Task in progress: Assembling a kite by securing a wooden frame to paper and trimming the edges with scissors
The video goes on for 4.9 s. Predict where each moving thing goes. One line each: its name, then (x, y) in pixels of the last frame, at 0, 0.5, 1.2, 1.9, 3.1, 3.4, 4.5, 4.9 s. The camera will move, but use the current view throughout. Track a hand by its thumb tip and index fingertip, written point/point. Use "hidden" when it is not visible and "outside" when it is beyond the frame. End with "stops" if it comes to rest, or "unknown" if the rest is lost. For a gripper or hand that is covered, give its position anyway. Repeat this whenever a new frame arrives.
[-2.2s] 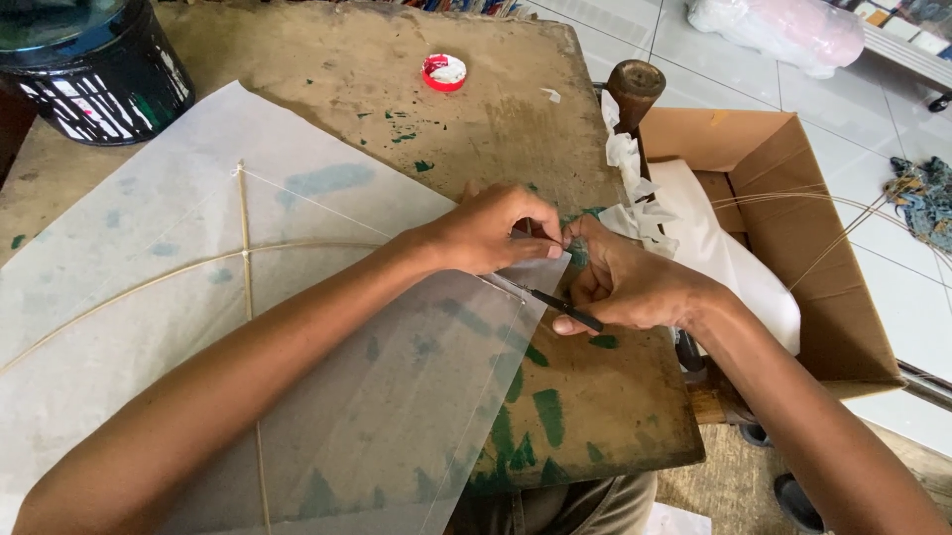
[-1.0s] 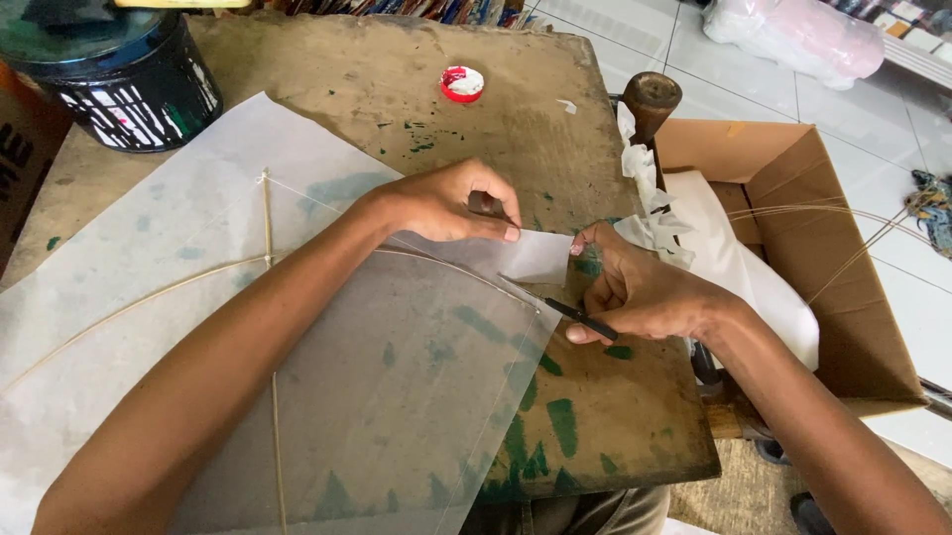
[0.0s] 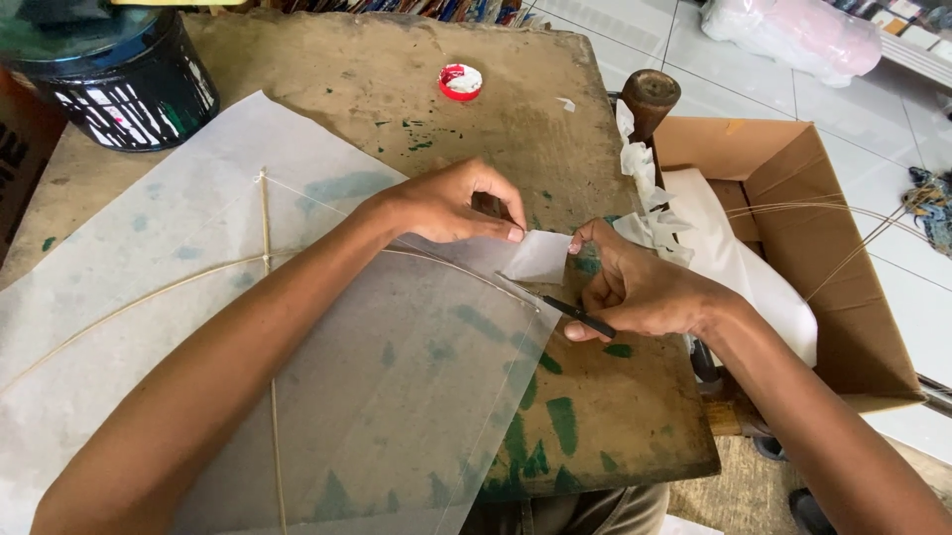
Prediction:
black-handled scissors: (558, 305) (559, 305) (557, 304) (557, 304) (547, 299) (546, 297) (540, 294) (537, 292)
right hand: (563, 340)/(561, 262) (564, 339)/(562, 262) (562, 339)/(563, 259) (564, 335)/(560, 258) (557, 338)/(555, 260) (555, 336)/(551, 260) (547, 328)/(543, 253) (545, 326)/(540, 253)

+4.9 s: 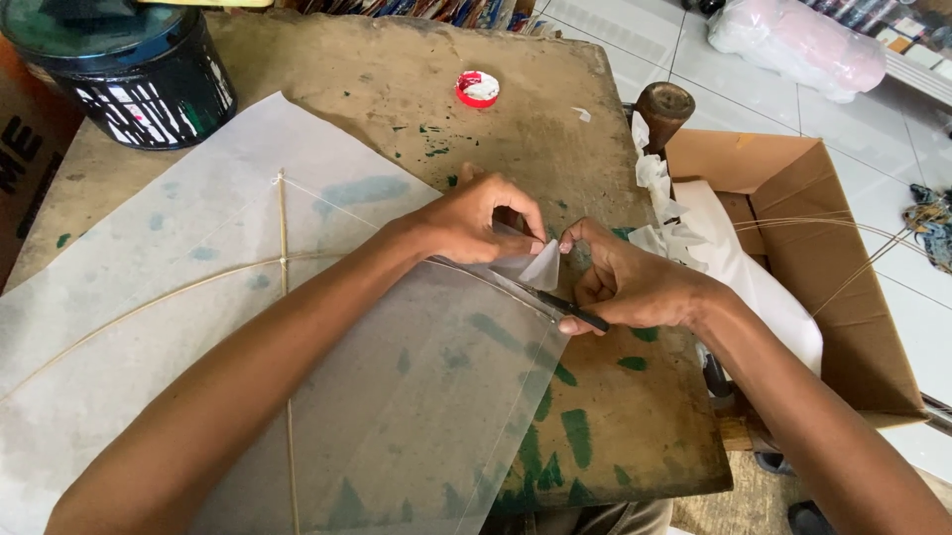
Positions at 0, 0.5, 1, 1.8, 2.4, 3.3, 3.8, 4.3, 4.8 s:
black-handled scissors: (553, 302) (550, 299) (546, 296) (539, 293) (535, 294) stops
left hand: (545, 254)/(542, 250) (543, 254)/(542, 250) (544, 252)/(542, 251) (545, 252)/(544, 247) (543, 249)/(547, 247) (505, 184)/(523, 186) (472, 222)/(500, 221) (498, 224)/(499, 223) (499, 222)/(506, 220)
right hand: (562, 337)/(556, 263) (558, 336)/(551, 261) (557, 334)/(549, 257) (546, 326)/(540, 252) (542, 324)/(535, 248) (543, 324)/(538, 244) (545, 329)/(538, 247) (545, 327)/(537, 248) (541, 320)/(531, 245)

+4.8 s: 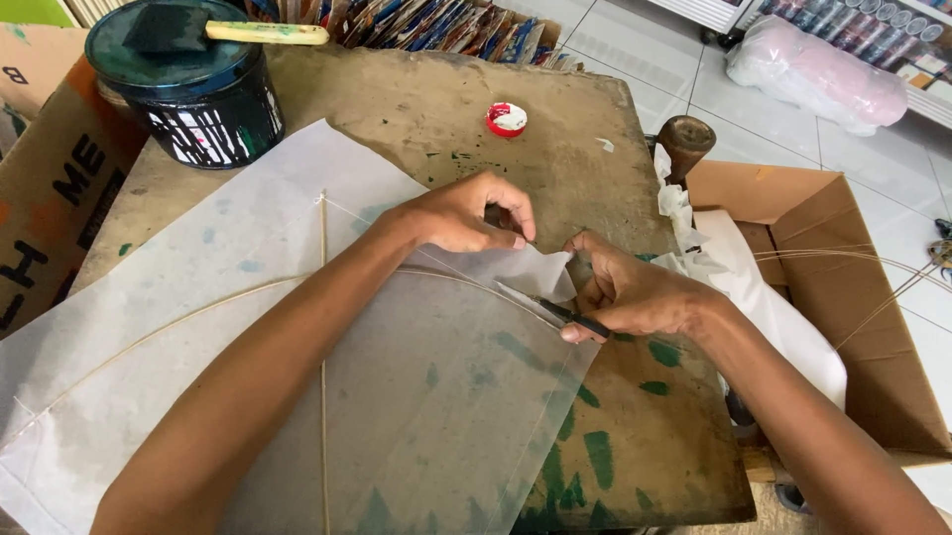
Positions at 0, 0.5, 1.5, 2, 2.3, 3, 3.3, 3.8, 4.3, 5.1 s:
black-handled scissors: (555, 309) (552, 308) (548, 306) (545, 304) (543, 303) (538, 299) (535, 298) (530, 297) (526, 294) (518, 290)
left hand: (526, 245)/(532, 243) (522, 244)/(534, 239) (525, 246)/(536, 239) (525, 245)/(538, 240) (525, 246)/(537, 239) (524, 244)/(537, 235) (530, 246)/(535, 232) (529, 246)/(531, 232) (529, 246)/(530, 230) (525, 245)/(523, 226)
right hand: (564, 341)/(555, 267) (563, 342)/(555, 269) (558, 341)/(551, 266) (554, 338)/(547, 264) (549, 341)/(542, 263) (548, 333)/(540, 257) (544, 334)/(535, 258) (542, 330)/(533, 254) (533, 329)/(524, 251) (521, 325)/(517, 248)

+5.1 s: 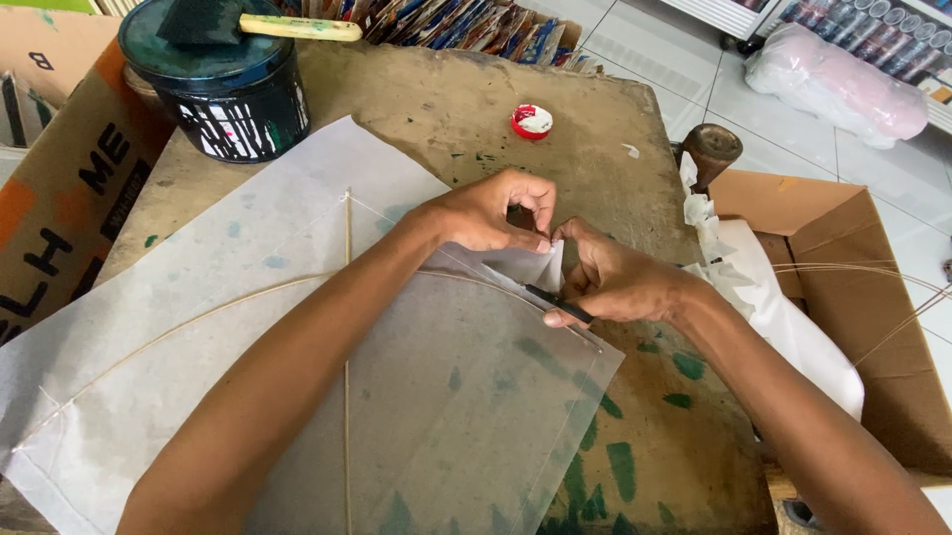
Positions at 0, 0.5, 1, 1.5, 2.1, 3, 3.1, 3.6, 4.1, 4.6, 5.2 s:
black-handled scissors: (541, 296) (539, 294) (541, 295) (540, 294) (539, 291) (534, 290) (533, 289) (530, 285) (524, 282) (520, 281) (516, 279)
left hand: (550, 251)/(549, 231) (536, 226)/(544, 222) (490, 220)/(501, 218) (499, 223)/(509, 217) (513, 220)/(518, 206) stops
right hand: (545, 332)/(541, 253) (547, 334)/(542, 252) (546, 333)/(542, 253) (545, 332)/(541, 252) (544, 324)/(543, 255) (539, 324)/(538, 252) (538, 320)/(537, 249) (534, 318)/(533, 248) (529, 312)/(530, 246) (521, 311)/(524, 244) (519, 311)/(520, 242)

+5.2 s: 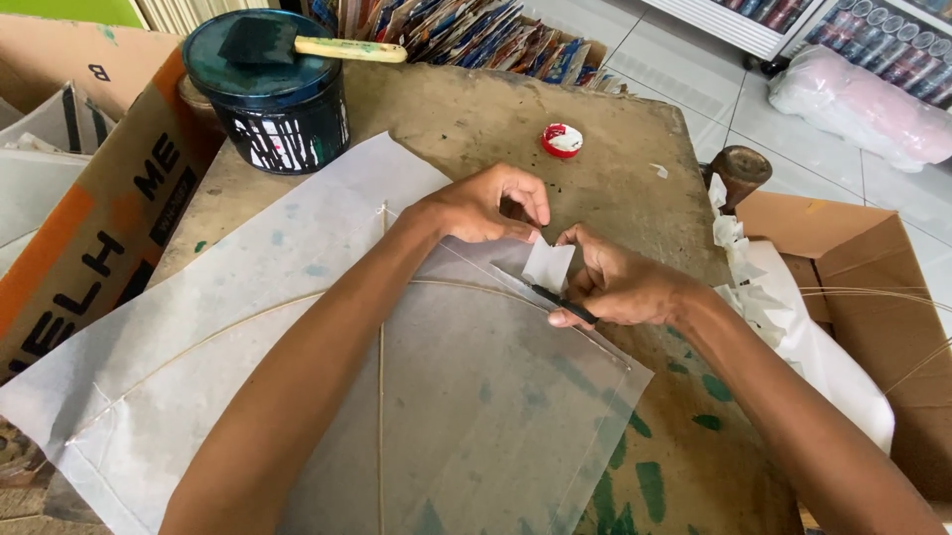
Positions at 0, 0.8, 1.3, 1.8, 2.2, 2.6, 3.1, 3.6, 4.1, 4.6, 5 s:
black-handled scissors: (546, 294) (541, 290) (536, 288) (531, 285) (529, 282) (529, 284) (531, 287) (530, 284) (526, 282) stops
left hand: (541, 240)/(551, 224) (540, 240)/(550, 224) (541, 240)/(549, 224) (540, 237)/(546, 220) (537, 239)/(541, 213) (533, 212)/(547, 211) (511, 193)/(499, 208) (495, 200)/(497, 209) (500, 207)/(497, 208) stops
right hand: (549, 326)/(549, 258) (542, 322)/(544, 253) (538, 325)/(537, 250) (537, 321)/(534, 248) (532, 314)/(535, 244) (530, 318)/(534, 246) (527, 317)/(531, 242) (533, 318)/(535, 247) (523, 312)/(526, 248) stops

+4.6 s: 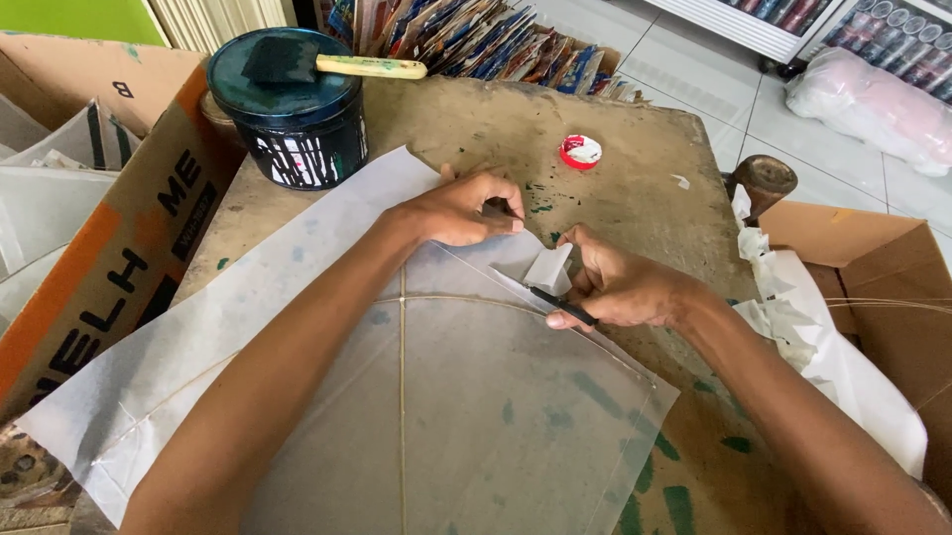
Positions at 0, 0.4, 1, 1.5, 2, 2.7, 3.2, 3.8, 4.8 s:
black-handled scissors: (544, 297) (544, 295) (539, 293) (535, 291) (531, 287) (529, 286) (523, 282) (519, 280) (511, 278)
right hand: (548, 331)/(548, 259) (547, 326)/(549, 258) (543, 325)/(544, 254) (538, 321)/(541, 254) (533, 315)/(536, 253) (527, 316)/(533, 253) (524, 310)/(529, 247) (517, 309)/(523, 246) (510, 302)/(518, 244)

